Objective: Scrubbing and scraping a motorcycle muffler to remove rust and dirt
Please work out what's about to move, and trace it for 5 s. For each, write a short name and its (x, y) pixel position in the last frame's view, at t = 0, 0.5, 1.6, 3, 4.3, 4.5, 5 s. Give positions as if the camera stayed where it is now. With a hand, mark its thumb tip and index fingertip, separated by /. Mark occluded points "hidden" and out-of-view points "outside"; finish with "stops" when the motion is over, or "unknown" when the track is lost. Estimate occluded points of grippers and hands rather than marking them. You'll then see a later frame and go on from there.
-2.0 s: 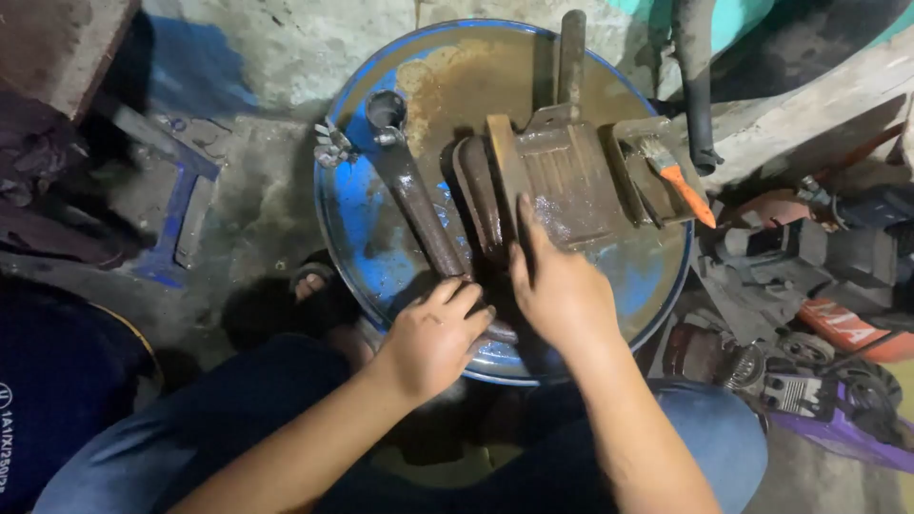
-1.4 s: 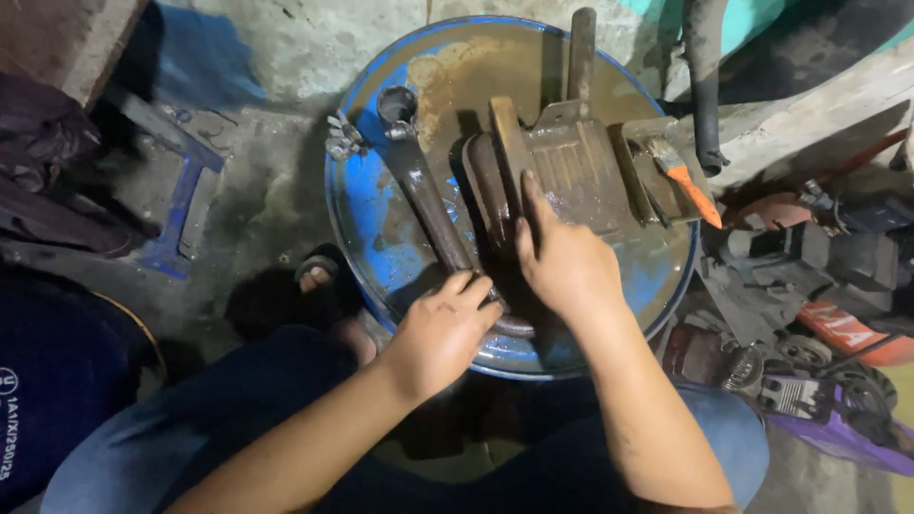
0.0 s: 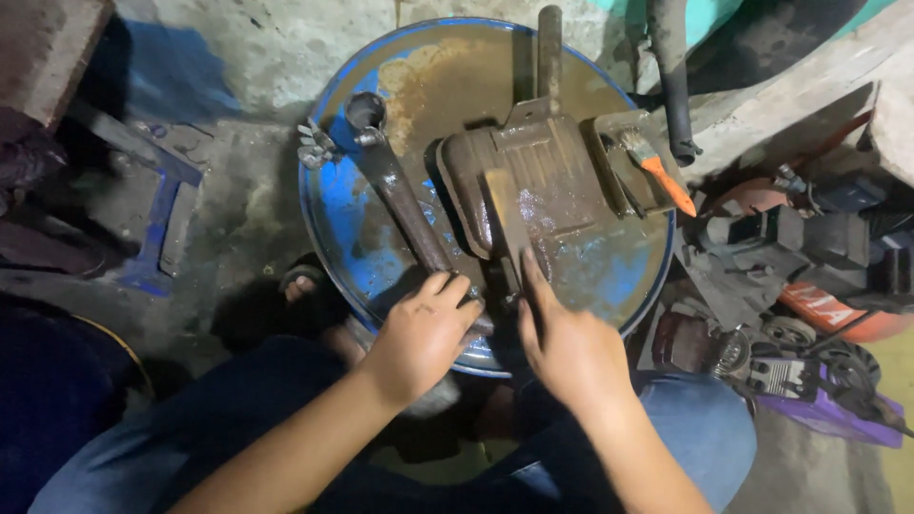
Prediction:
wooden-handled wire brush: (517, 243) (507, 210) (529, 276) (489, 159) (530, 284) (508, 217) (522, 241)
right hand: (522, 310)/(523, 257) (510, 276)/(512, 222) (537, 348)/(540, 287) (498, 210)/(498, 169) (546, 359)/(539, 299) (515, 283)/(513, 230) (523, 311)/(532, 248)

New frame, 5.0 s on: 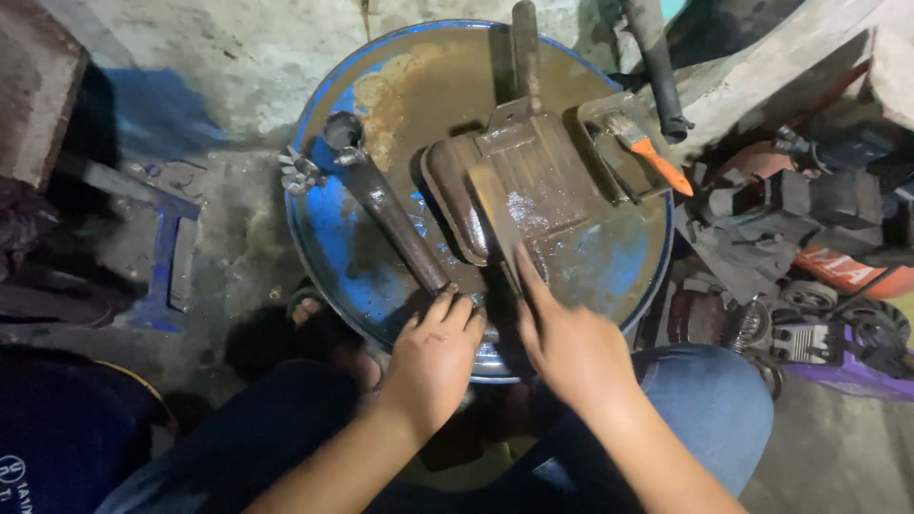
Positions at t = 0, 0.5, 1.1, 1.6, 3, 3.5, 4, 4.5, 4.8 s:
wooden-handled wire brush: (510, 240) (469, 170) (523, 290) (459, 155) (483, 198) (484, 202) (544, 229) (662, 210) (649, 182)
left hand: (465, 344)/(480, 315) (459, 351)/(482, 317) (461, 346)/(483, 326) (459, 341)/(480, 322) (467, 345)/(471, 324) (465, 335)/(468, 327) (455, 349)/(458, 325) stops
right hand: (520, 310)/(521, 246) (479, 224)/(474, 180) (538, 368)/(530, 305) (466, 196)/(464, 155) (494, 258)/(492, 212) (492, 262)/(491, 205) (567, 291)/(560, 232) (674, 250)/(670, 215) (671, 216)/(662, 184)

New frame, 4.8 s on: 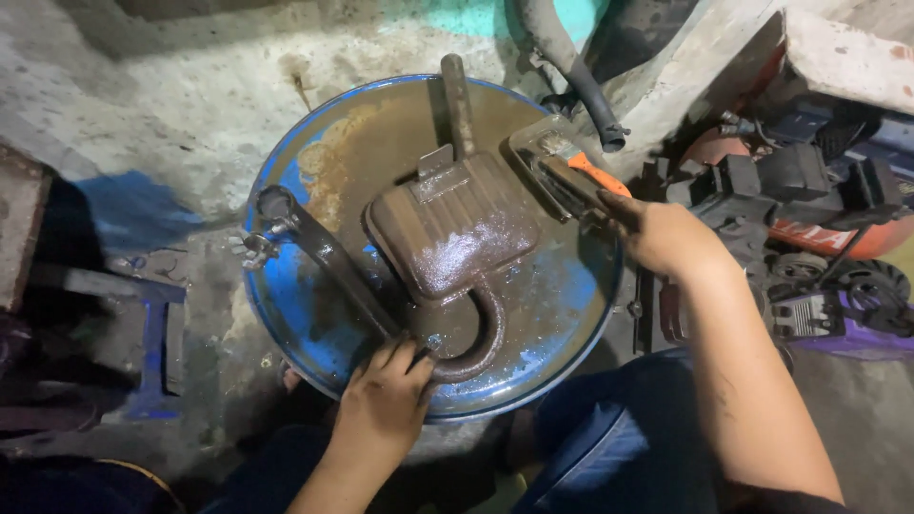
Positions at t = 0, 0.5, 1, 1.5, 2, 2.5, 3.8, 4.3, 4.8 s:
wooden-handled wire brush: (590, 196) (576, 186) (446, 275) (454, 263) (473, 260) (483, 253) (410, 222) (447, 282) (449, 281)
right hand: (615, 225)/(604, 195) (605, 221)/(603, 198) (487, 333)/(468, 289) (491, 324)/(476, 279) (509, 314)/(493, 275) (512, 309)/(500, 267) (429, 266)/(423, 225) (462, 351)/(458, 289) (467, 356)/(459, 290)

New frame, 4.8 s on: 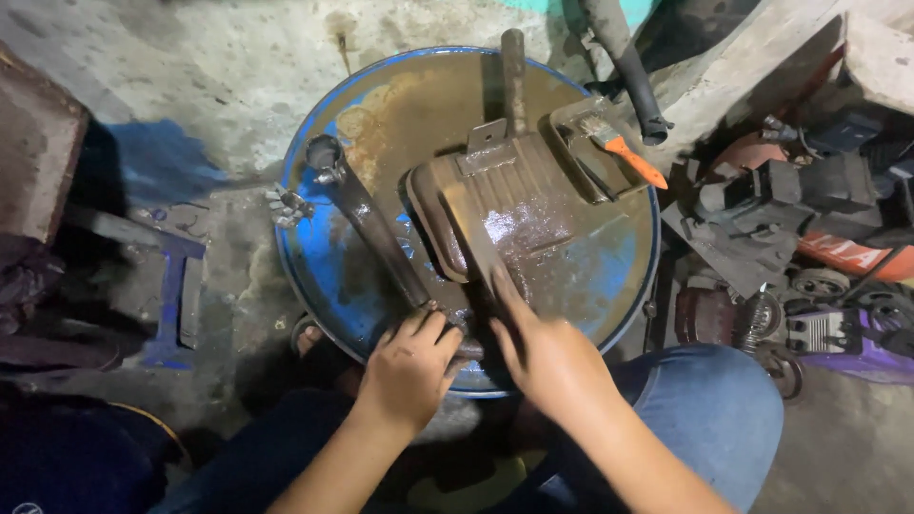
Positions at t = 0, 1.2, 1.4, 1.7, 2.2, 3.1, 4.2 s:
wooden-handled wire brush: (486, 256) (546, 165) (563, 209) (584, 252) (557, 194) (569, 229) (481, 231)
right hand: (497, 332)/(494, 266) (559, 214)/(553, 175) (574, 271)/(572, 219) (596, 318)/(594, 268) (567, 253)/(566, 204) (582, 296)/(577, 243) (503, 291)/(494, 247)

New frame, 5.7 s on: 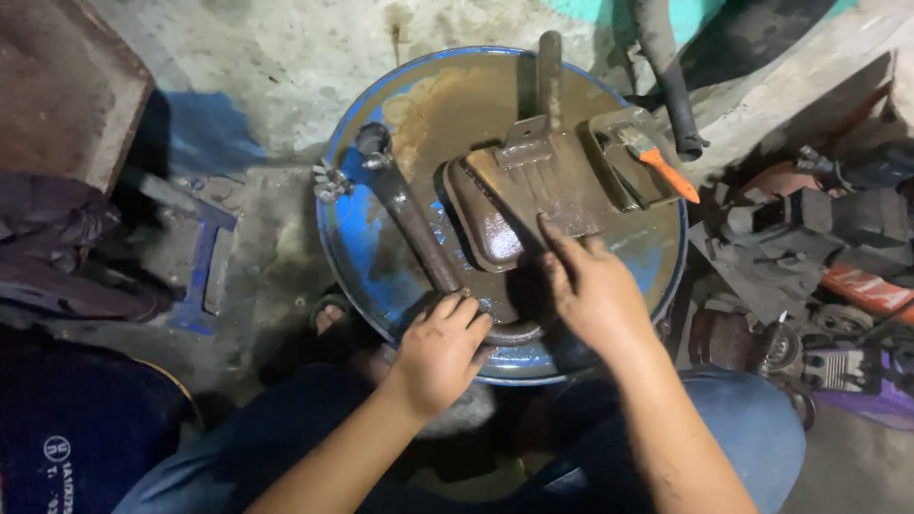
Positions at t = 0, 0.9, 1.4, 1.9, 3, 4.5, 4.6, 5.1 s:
wooden-handled wire brush: (526, 210) (676, 175) (661, 176) (560, 180) (557, 164) (658, 147) (650, 149) (653, 161)
orange-handled paintbrush: (657, 163) (657, 163) (657, 163) (657, 163) (657, 163) (657, 163) (657, 163) (653, 143)
left hand: (486, 355)/(486, 326) (460, 324)/(460, 304) (392, 106)/(381, 71) (421, 126)/(384, 84) (476, 149)/(474, 129) (476, 219)/(473, 203) (476, 221)/(477, 206) (468, 221)/(468, 192)
right hand: (550, 261)/(541, 234) (690, 219)/(685, 193) (688, 236)/(683, 197) (605, 214)/(588, 174) (606, 202)/(592, 166) (677, 190)/(681, 169) (667, 200)/(670, 171) (672, 175)/(682, 157)

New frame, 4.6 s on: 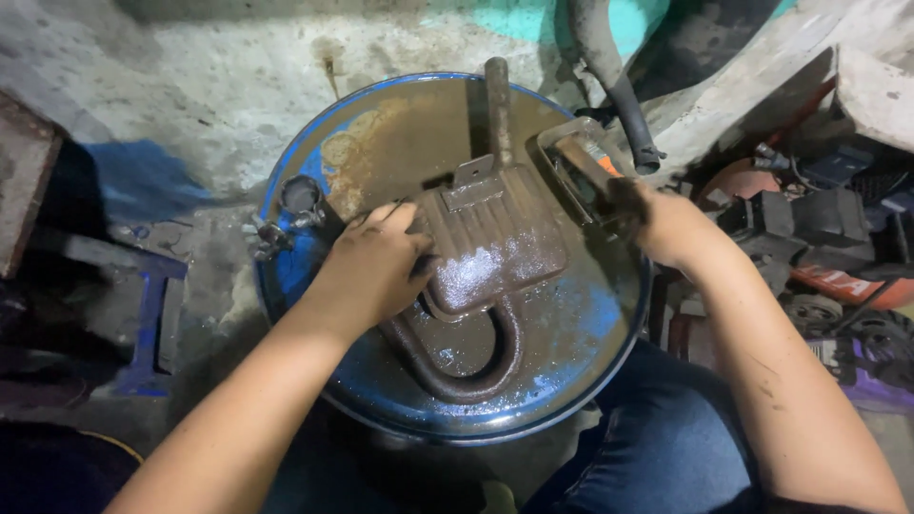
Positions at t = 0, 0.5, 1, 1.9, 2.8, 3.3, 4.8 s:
wooden-handled wire brush: (603, 180) (551, 170) stops
orange-handled paintbrush: (607, 166) (607, 167) (619, 160) (613, 146) (467, 232) (442, 213) (439, 206)
left hand: (429, 268)/(430, 249) (422, 266)/(420, 234) (422, 272)/(420, 242) (420, 260)/(414, 219) (430, 273)/(402, 228) (430, 270)/(403, 228) (429, 271)/(405, 221)
right hand: (629, 221)/(630, 190) (632, 195)/(640, 174) (646, 177)/(655, 169) (638, 143)/(632, 134) (478, 234)/(468, 218) (453, 222)/(450, 205) (450, 210)/(454, 195)

